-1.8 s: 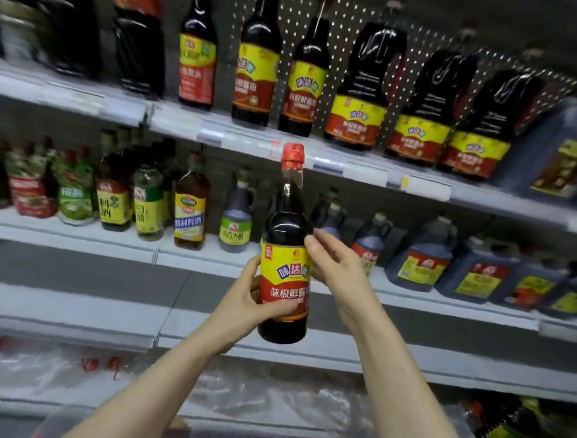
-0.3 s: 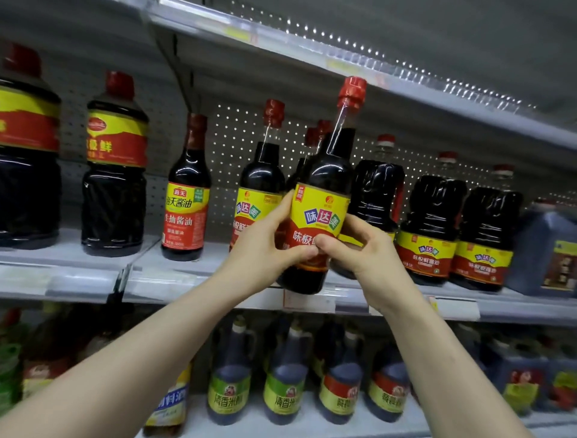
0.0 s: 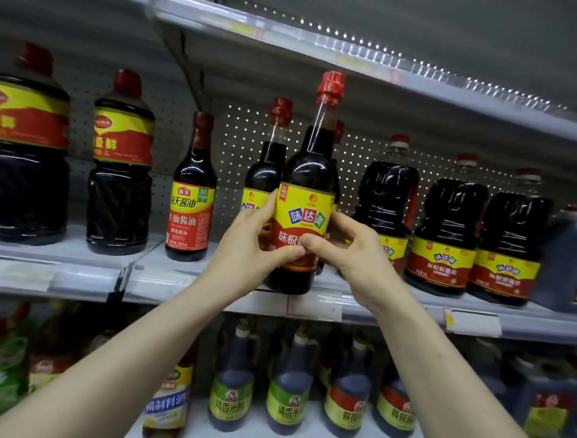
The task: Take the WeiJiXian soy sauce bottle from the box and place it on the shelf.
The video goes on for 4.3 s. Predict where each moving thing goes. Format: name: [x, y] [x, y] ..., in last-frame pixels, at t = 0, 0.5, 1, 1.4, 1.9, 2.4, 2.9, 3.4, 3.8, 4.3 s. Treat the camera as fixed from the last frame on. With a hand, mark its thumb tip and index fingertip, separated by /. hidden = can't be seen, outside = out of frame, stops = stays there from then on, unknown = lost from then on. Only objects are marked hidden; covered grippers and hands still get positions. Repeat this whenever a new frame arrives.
slim Weidamei soy sauce bottle with red cap: [307, 199] [279, 196] [273, 194] [264, 190] [258, 197] stops
left hand: [302, 247]/[280, 182] [276, 242]/[260, 184] [270, 236]/[261, 185] [261, 233]/[250, 181] [248, 246]/[238, 186] [244, 251]/[236, 187] [248, 240]/[238, 181] [245, 241]/[235, 181] [248, 251]/[253, 205] [292, 391]/[293, 339]
right hand: [303, 237]/[309, 209] [275, 234]/[283, 206] [267, 229]/[275, 205] [258, 223]/[269, 200] [256, 232]/[272, 201] [252, 250]/[272, 198] [253, 244]/[278, 189] [251, 242]/[279, 190] [270, 257]/[284, 210] [330, 385]/[332, 336]

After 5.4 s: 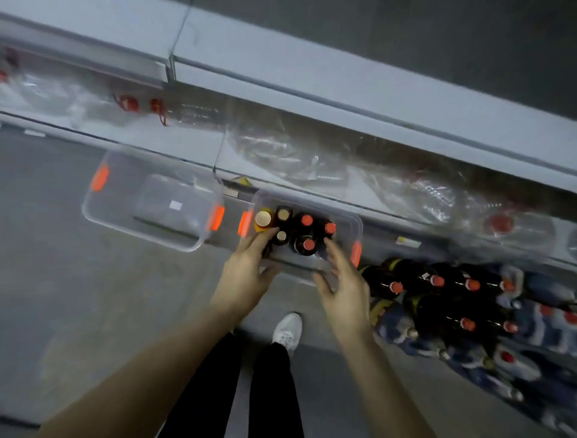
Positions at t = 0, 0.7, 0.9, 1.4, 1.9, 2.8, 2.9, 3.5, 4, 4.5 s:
Haitian light soy sauce bottle with gold-topped cap: [281, 238] [281, 238] [281, 238] [279, 240] [286, 240] [317, 222] [346, 198] hidden hidden hidden
left hand: [274, 271]/[277, 229] [278, 265]/[270, 237] [276, 261]/[270, 235] [277, 259]/[276, 235] [279, 265]/[276, 235] [308, 306]/[301, 206] [326, 311]/[314, 187] unknown
right hand: [316, 277]/[327, 239] [283, 261]/[290, 240] [282, 255]/[290, 235] [278, 243]/[281, 234] [290, 241]/[293, 236] [449, 10]/outside unknown

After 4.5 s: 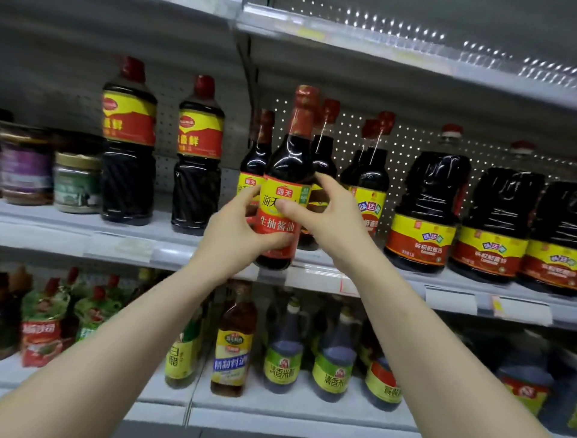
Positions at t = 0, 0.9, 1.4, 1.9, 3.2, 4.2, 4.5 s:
Haitian light soy sauce bottle with gold-topped cap: [286, 188] [249, 176] [252, 182] [251, 181] [250, 179] [273, 203] hidden
left hand: [296, 238]/[273, 185] [257, 209]/[245, 174] [265, 213]/[251, 185] [250, 228]/[237, 174] [248, 215]/[238, 165] [311, 420]/[300, 370] outside
right hand: [277, 201]/[294, 176] [244, 185]/[259, 167] [250, 192]/[263, 173] [249, 225]/[272, 185] [241, 215]/[264, 185] [335, 408]/[334, 364] outside

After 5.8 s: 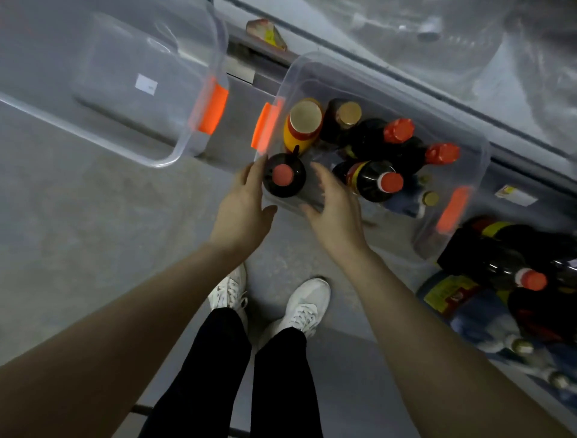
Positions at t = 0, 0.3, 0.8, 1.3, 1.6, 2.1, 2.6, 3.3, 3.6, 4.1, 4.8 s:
1L WeiJiXian soy sauce bottle with red and white cap: [284, 174] [279, 175] [301, 169] [336, 155] hidden hidden hidden hidden hidden hidden hidden
left hand: [275, 208]/[264, 153] [270, 198]/[270, 150] [284, 194]/[292, 149] [309, 196]/[312, 144] [387, 140]/[390, 60] unknown
right hand: [303, 206]/[313, 163] [286, 201]/[296, 156] [296, 203]/[311, 156] [315, 198]/[337, 149] [409, 147]/[457, 55] unknown

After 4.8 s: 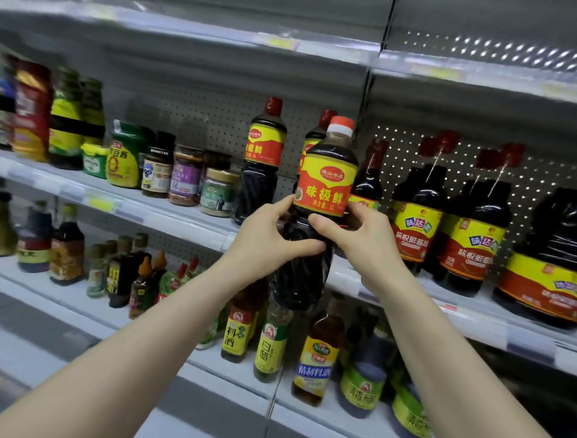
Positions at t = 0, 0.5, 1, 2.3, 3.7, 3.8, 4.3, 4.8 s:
1L WeiJiXian soy sauce bottle with red and white cap: [316, 217] [264, 162] [244, 152] [257, 159] [258, 164] [260, 164] [258, 162] [256, 172]
left hand: [325, 242]/[320, 199] [265, 188]/[252, 147] [241, 197]/[234, 135] [251, 194]/[248, 142] [249, 199]/[243, 156] [250, 198]/[243, 156] [246, 200]/[243, 159] [269, 219]/[274, 189]
right hand: [314, 215]/[318, 203] [255, 160]/[269, 155] [231, 149]/[248, 146] [245, 154]/[261, 152] [250, 195]/[272, 170] [251, 195]/[275, 170] [249, 195]/[275, 170] [276, 221]/[289, 198]

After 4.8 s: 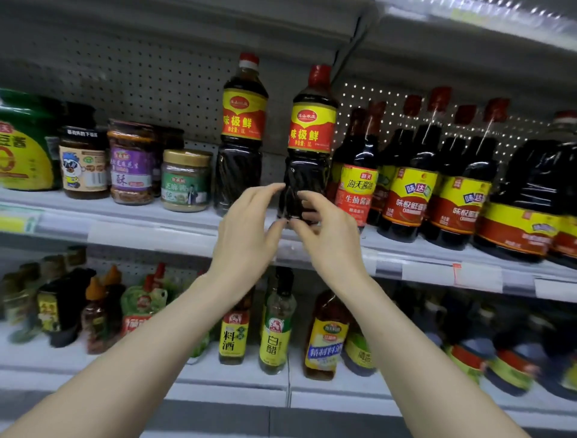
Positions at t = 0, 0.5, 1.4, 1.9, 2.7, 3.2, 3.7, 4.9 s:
left hand: [282, 218]/[282, 180] [435, 342]/[434, 313] outside outside outside outside outside outside
right hand: [290, 218]/[298, 188] [456, 347]/[450, 319] outside outside outside outside outside outside

